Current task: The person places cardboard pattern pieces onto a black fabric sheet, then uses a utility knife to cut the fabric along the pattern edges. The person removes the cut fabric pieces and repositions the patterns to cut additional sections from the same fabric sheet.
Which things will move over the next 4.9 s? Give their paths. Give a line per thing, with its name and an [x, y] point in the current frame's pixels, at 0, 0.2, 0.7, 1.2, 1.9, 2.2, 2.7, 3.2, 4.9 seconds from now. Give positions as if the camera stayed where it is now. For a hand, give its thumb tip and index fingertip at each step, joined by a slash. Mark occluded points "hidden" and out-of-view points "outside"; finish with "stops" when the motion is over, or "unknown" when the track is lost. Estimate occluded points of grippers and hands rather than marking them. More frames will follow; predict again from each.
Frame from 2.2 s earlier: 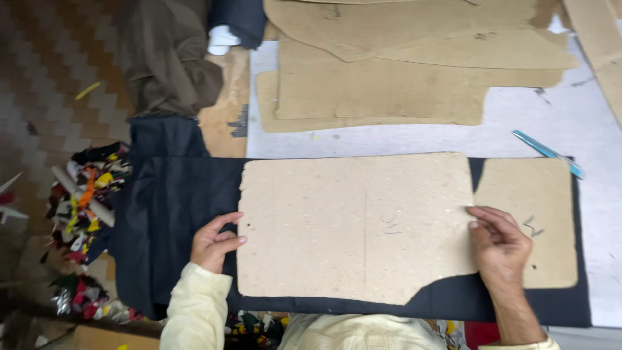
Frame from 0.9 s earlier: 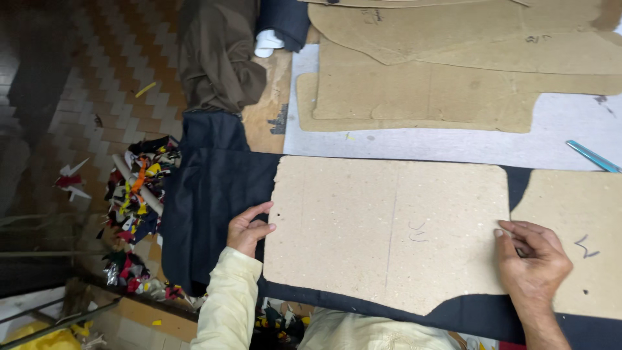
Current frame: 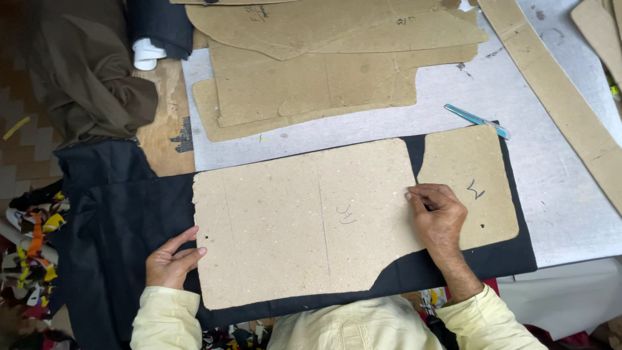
black fabric sheet: [146, 238] [146, 238] [146, 238] [146, 238] [169, 302] [219, 326] outside outside [156, 277]
left hand: [205, 249]/[196, 230] [205, 251]/[195, 231] [206, 253]/[194, 233] [178, 317]/[154, 313] [245, 327]/[243, 318] outside/[272, 329] outside outside outside
right hand: [411, 194]/[411, 189] [410, 198]/[412, 193] [412, 199]/[414, 196] [514, 282]/[555, 272] [456, 349]/[459, 338] outside outside outside unknown

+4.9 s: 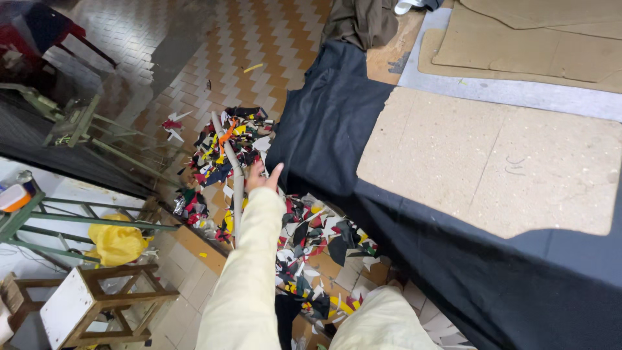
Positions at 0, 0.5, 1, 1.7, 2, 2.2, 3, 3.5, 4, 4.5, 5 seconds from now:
black fabric sheet: [335, 146] [344, 112] stops
left hand: [283, 164]/[260, 159] [259, 93]/[260, 93] [361, 81]/[356, 73] outside outside outside outside outside outside stops

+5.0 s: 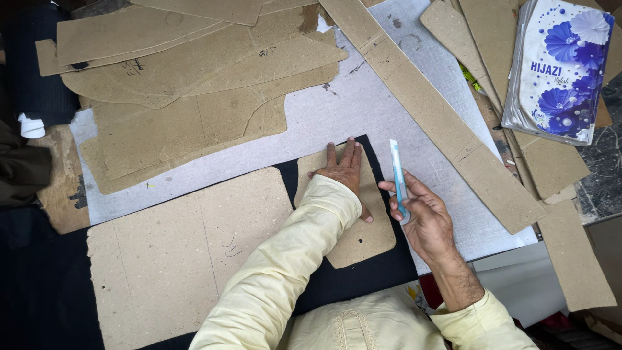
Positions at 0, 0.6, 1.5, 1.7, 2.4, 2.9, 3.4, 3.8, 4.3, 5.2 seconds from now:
blue utility knife: [399, 182] [372, 156] [381, 192] [386, 208] [405, 254] [404, 207] [399, 207] [394, 207] [427, 233] [307, 191]
thin black fabric strip: hidden hidden hidden hidden hidden [387, 196] [402, 194] [443, 250] hidden hidden
left hand: [369, 225]/[358, 144] [368, 225]/[357, 145] [368, 225]/[360, 144] [370, 227]/[371, 153] [384, 237]/[374, 156] [377, 238]/[359, 148] [374, 236]/[355, 149] [374, 239]/[355, 151] [372, 236]/[352, 155] [383, 245]/[360, 184]
right hand: [406, 201]/[398, 171] [372, 162]/[376, 144] [386, 208]/[383, 192] [392, 225]/[390, 208] [428, 277]/[412, 255] [440, 213]/[413, 213] [445, 207]/[438, 207] [399, 225]/[390, 203] [429, 255]/[414, 250] [318, 181]/[304, 186]

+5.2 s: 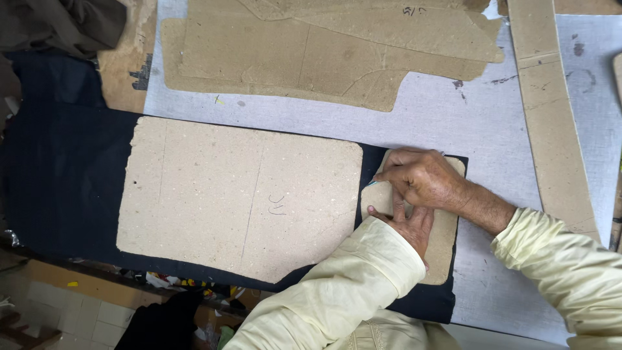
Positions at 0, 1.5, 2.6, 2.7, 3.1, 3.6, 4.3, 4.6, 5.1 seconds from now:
blue utility knife: [373, 182] [404, 120] [368, 214] [369, 213] [365, 216] [372, 288] [377, 304] [394, 298] [409, 291]
left hand: [425, 272]/[431, 201] [423, 255]/[435, 211] [429, 187]/[427, 156] [433, 188]/[429, 154] [434, 185]/[431, 152] [434, 183]/[417, 158] [378, 228]/[418, 202] [369, 267]/[424, 219] [363, 273]/[427, 226]
right hand: [394, 180]/[378, 178] [406, 146]/[387, 145] [364, 218]/[370, 199] [363, 217]/[369, 198] [364, 220]/[368, 201] [369, 291]/[374, 268] [375, 309]/[377, 288] [405, 308]/[397, 294] [393, 289]/[385, 282]

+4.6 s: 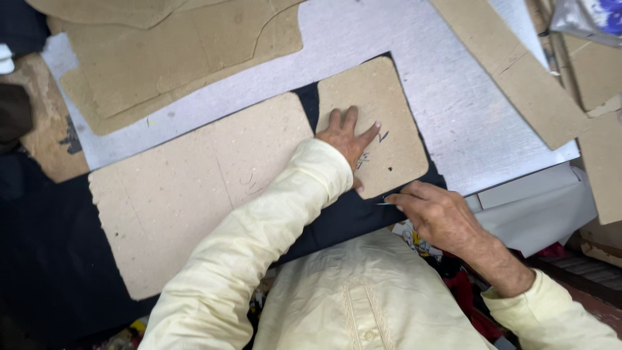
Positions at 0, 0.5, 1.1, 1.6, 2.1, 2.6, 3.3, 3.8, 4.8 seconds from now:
small cardboard pattern marked M: [373, 127] [373, 127] [373, 127] [373, 127] [373, 127] [373, 127] [373, 127] [367, 131] [242, 20]
blue utility knife: [389, 203] [401, 192] [405, 193] [415, 190] [462, 172] [465, 168] [434, 181] [431, 154] [379, 61]
left hand: [356, 190]/[380, 123] [356, 199]/[388, 130] [357, 206]/[394, 132] [357, 200]/[399, 134] [355, 203]/[398, 136] [374, 172]/[384, 116] [397, 190]/[425, 179] [347, 128]/[342, 73] [302, 115]/[292, 83]
right hand: [402, 206]/[389, 197] [388, 199]/[377, 196] [389, 204]/[377, 198] [404, 202]/[390, 194] [489, 170]/[467, 167] [451, 174]/[452, 159] [437, 194]/[439, 179] [418, 167]/[428, 144] [369, 85]/[378, 60]

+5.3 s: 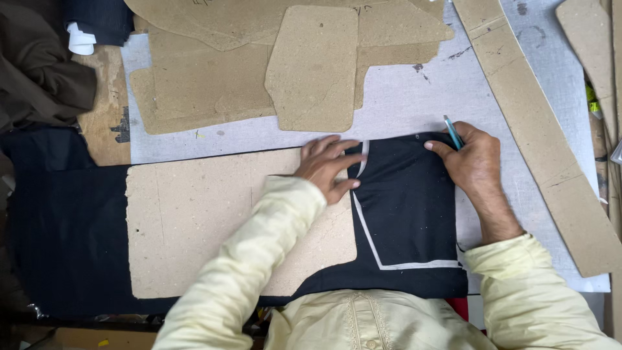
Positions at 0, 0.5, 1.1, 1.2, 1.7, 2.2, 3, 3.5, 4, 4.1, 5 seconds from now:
black fabric sheet: [76, 233] [76, 233] [76, 233] [76, 233] [76, 233] [76, 233] [74, 226] [75, 207] [73, 234] [71, 234] [76, 237]
blue utility knife: [454, 134] [364, 210] [359, 205] [360, 212] [484, 147] [557, 116] [564, 157] [512, 67] [467, 229] [456, 255] [461, 284]
small black fabric panel: [406, 201] [413, 197] [413, 197] [413, 197] [409, 200] [464, 141] [453, 136] [454, 135] [503, 64] stops
left hand: [357, 188]/[364, 159] [372, 178]/[388, 155] [373, 178]/[388, 156] [373, 179]/[389, 157] [335, 182]/[340, 162] [345, 211]/[340, 185] [394, 149]/[394, 124] [350, 144]/[350, 126] [351, 143]/[356, 134] [347, 138]/[354, 133] [352, 140]/[365, 131]
right hand: [427, 147]/[442, 140] [366, 215]/[368, 196] [358, 214]/[359, 196] [361, 217]/[359, 198] [440, 158]/[468, 135] [519, 111]/[535, 113] [516, 145]/[546, 131] [482, 64]/[499, 47] [447, 242]/[453, 209] [434, 276]/[443, 238] [429, 290]/[434, 289]

